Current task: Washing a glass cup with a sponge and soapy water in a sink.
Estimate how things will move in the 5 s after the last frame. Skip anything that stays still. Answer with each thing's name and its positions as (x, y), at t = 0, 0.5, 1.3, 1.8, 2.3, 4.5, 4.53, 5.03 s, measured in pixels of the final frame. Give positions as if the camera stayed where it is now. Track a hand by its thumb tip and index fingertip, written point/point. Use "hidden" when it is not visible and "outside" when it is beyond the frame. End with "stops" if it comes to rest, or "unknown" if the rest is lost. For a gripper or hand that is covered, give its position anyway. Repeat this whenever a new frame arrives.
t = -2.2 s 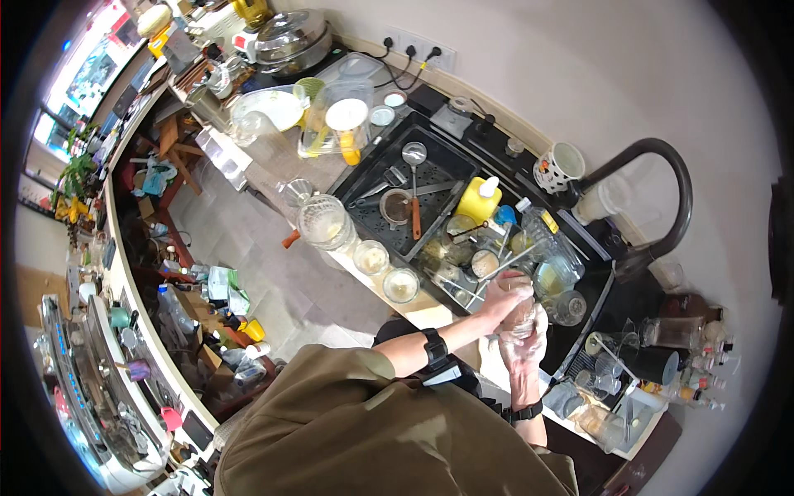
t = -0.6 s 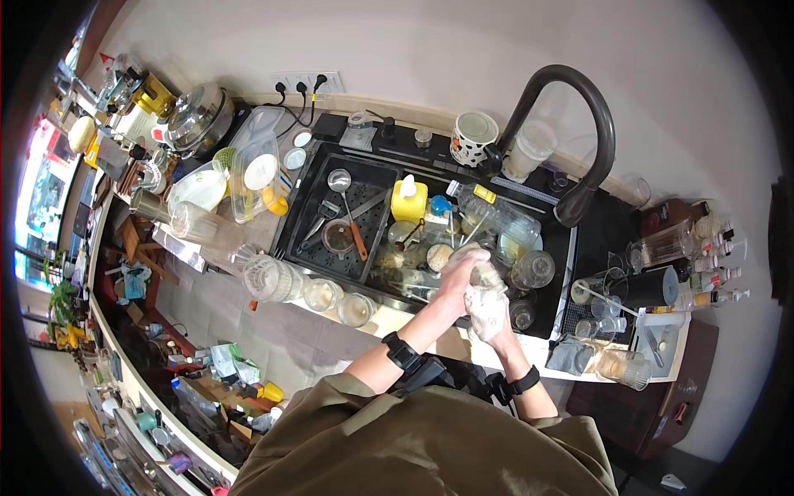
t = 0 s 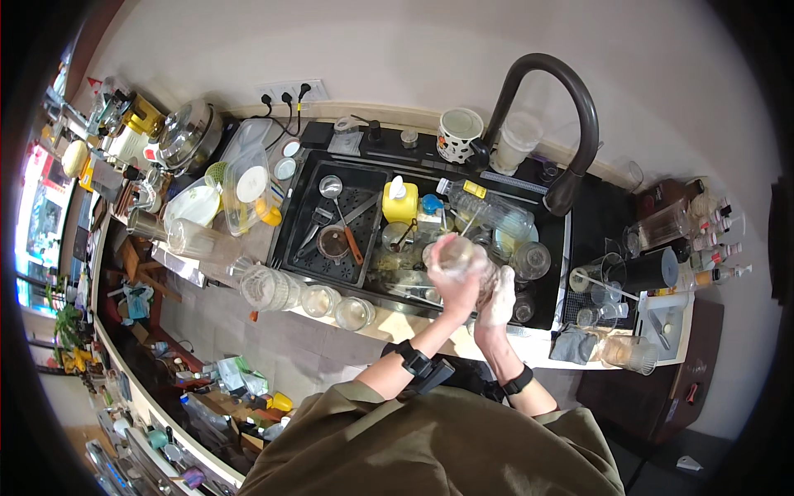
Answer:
soapy brown sponge: (491, 283) (494, 274) (480, 278) (482, 278) (478, 276) (523, 315) (524, 315) (533, 316)
small clear glass cup: (458, 258) (470, 278) (468, 302) (463, 307) (455, 303) (383, 270) (382, 269) (377, 268)
left hand: (481, 251)/(453, 235) (477, 296)/(474, 267) (489, 300)/(483, 297) (479, 301)/(478, 298) (471, 294)/(473, 291) (389, 274)/(368, 267) stops
right hand: (506, 273)/(498, 283) (489, 262)/(491, 262) (475, 275)/(478, 271) (468, 279)/(467, 275) (464, 276)/(463, 267) (537, 316)/(537, 311) (537, 316)/(538, 311) (548, 316)/(548, 310)

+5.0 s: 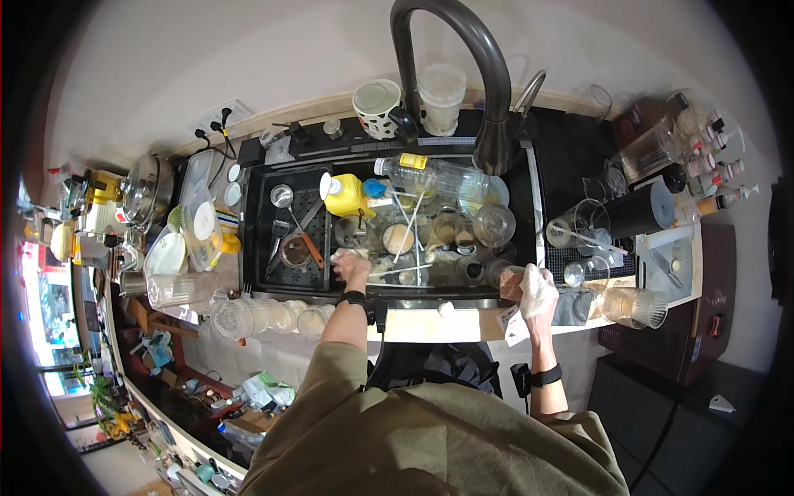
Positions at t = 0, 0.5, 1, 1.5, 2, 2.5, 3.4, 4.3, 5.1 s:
soapy brown sponge: (512, 283) (524, 276) (559, 309) (671, 322) (653, 315) (646, 317) (679, 348) (464, 281) (448, 280)
tall ribbed glass: (636, 308) (636, 308) (636, 308) (636, 308) (636, 306) (632, 305) (681, 316) (420, 245) (438, 249)
left hand: (361, 262)/(344, 257) (364, 259)/(352, 260) (436, 244)/(412, 246) (457, 259)/(433, 260) (436, 263)/(413, 264) (451, 266)/(430, 266) (522, 291)/(524, 291) (424, 237)/(397, 226) (412, 221)/(422, 224)
right hand: (529, 281)/(528, 274) (547, 273)/(541, 275) (583, 319)/(573, 318) (671, 333)/(672, 331) (646, 319)/(651, 309) (638, 320)/(643, 313) (662, 371)/(682, 356) (473, 278)/(468, 275) (462, 265)/(444, 276)

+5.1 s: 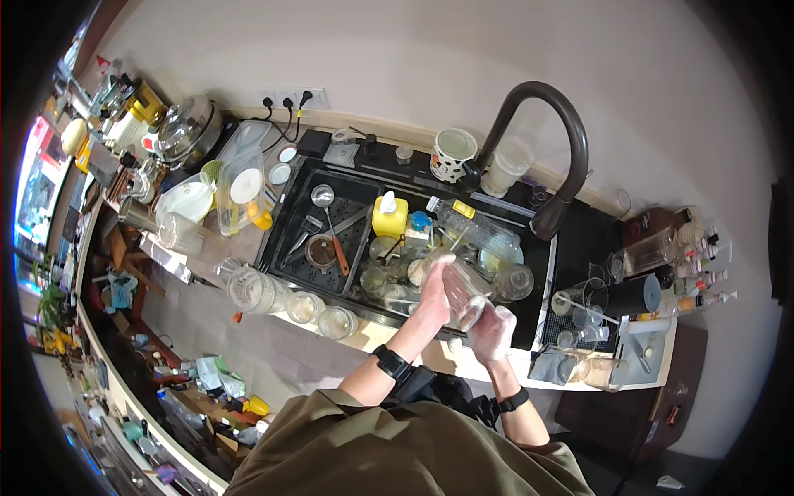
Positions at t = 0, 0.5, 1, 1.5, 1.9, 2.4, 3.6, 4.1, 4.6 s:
soapy brown sponge: (475, 315) (474, 311) (463, 305) (470, 303) (472, 306) (470, 303) (488, 281) (472, 273) (467, 278)
tall ribbed glass: (460, 290) (469, 292) (459, 286) (465, 294) (461, 290) (465, 294) (458, 288) (458, 287) (453, 306)
left hand: (452, 258)/(457, 264) (465, 265)/(471, 262) (460, 266)/(467, 262) (468, 268)/(467, 269) (458, 273)/(474, 271) (465, 272)/(468, 277) (452, 292)/(458, 276) (457, 318)/(439, 286) (468, 313)/(453, 292)
right hand: (490, 305)/(473, 311) (463, 296)/(463, 274) (444, 297)/(449, 272) (443, 305)/(449, 282) (474, 289)/(464, 281) (470, 290)/(459, 276) (485, 267)/(487, 265) (460, 261)/(461, 259) (453, 264)/(461, 269)

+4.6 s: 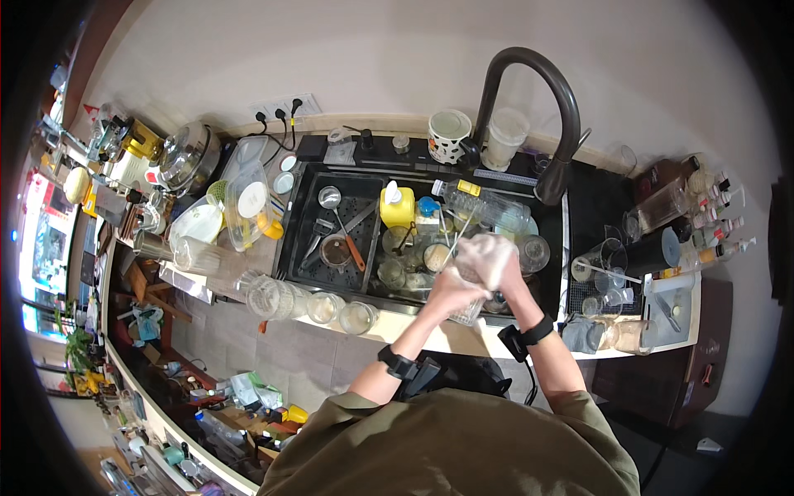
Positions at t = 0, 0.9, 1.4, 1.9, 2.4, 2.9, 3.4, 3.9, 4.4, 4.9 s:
soapy brown sponge: (481, 257) (502, 232) (488, 258) (488, 246) (441, 262) (471, 257) (502, 255) (488, 281) (464, 247) (483, 221)
tall ribbed glass: (471, 286) (459, 269) (456, 258) (454, 258) (443, 273) (462, 266) (470, 255) (464, 268) (459, 273) (462, 274)
left hand: (487, 292)/(470, 273) (463, 264)/(472, 256) (451, 234)/(431, 234) (428, 243)/(435, 246) (422, 255)/(435, 248) (429, 254)/(443, 249) (435, 257)/(447, 248) (431, 255)/(435, 254) (447, 249)/(462, 245) (475, 287)/(451, 236)
right hand: (465, 244)/(475, 248) (505, 243)/(506, 237) (484, 270)/(491, 254) (490, 231)/(482, 226) (440, 290)/(430, 273) (453, 283)/(450, 260) (491, 257)/(498, 239) (493, 246)/(473, 242) (464, 269)/(469, 249) (487, 236)/(487, 229)

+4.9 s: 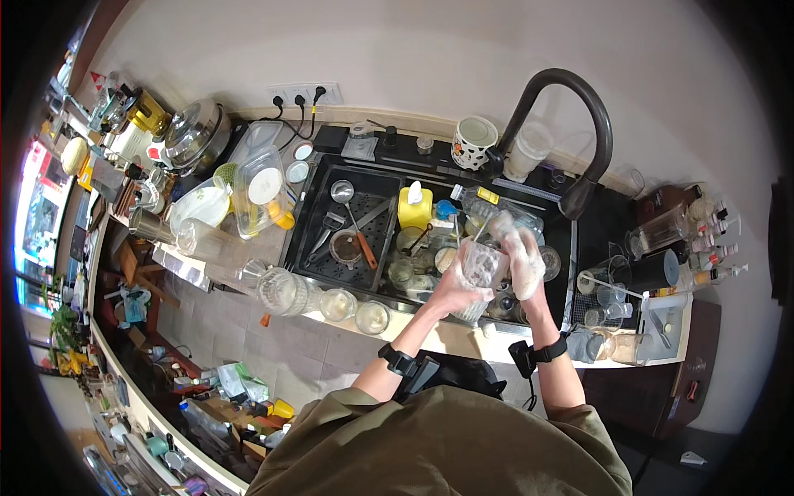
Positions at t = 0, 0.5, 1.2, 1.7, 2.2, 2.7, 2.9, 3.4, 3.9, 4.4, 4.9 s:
soapy brown sponge: (505, 229) (504, 289) (501, 296) (504, 292) (514, 283) (497, 268) (484, 274) (478, 253) (488, 266) (506, 282) (516, 301)
tall ribbed glass: (478, 279) (486, 287) (493, 275) (483, 271) (483, 263) (467, 279) (461, 299) (446, 277) (242, 276) (258, 288) (259, 292)
left hand: (490, 292)/(469, 241) (481, 302)/(490, 260) (470, 248)/(464, 249) (472, 254)/(481, 251) (485, 244)/(467, 229) (463, 276)/(462, 267) (471, 296)/(483, 293) (446, 302)/(423, 245) (279, 280)/(227, 259) (286, 285)/(234, 270) (284, 289)/(233, 278)
right hand: (509, 244)/(507, 237) (490, 293)/(491, 292) (494, 297)/(491, 282) (504, 272)/(487, 261) (522, 254)/(504, 251) (492, 258)/(488, 264) (478, 266)/(485, 274) (498, 228)/(489, 243) (515, 252)/(507, 266) (527, 279)/(521, 281) (528, 306)/(529, 299)

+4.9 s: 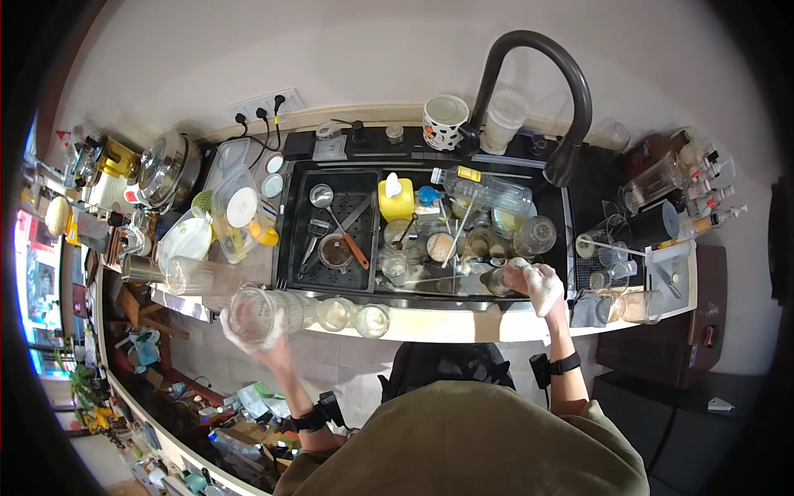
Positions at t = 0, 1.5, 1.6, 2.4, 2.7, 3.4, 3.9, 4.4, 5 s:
soapy brown sponge: (516, 277) (533, 289) (533, 289) (517, 275) (510, 283) (508, 269) (499, 275) (496, 275) (483, 269)
clear glass tumbler: (479, 242) (474, 242) (476, 242) (483, 256) (475, 267) (485, 268) (478, 272) (482, 276) (472, 262)
left hand: (279, 309)/(227, 309) (491, 254)/(487, 246) (491, 253)/(487, 246) (473, 239)/(476, 245) (470, 244)/(473, 250) (483, 294)/(475, 257) (472, 292)/(477, 261) (478, 291)/(491, 257) (475, 248)/(473, 242)
right hand: (529, 280)/(529, 273) (535, 294)/(540, 290) (534, 294)/(540, 290) (526, 279)/(531, 273) (522, 288)/(525, 278) (509, 273)/(508, 269) (497, 278)/(495, 279) (490, 282)/(487, 279) (489, 298)/(490, 285)

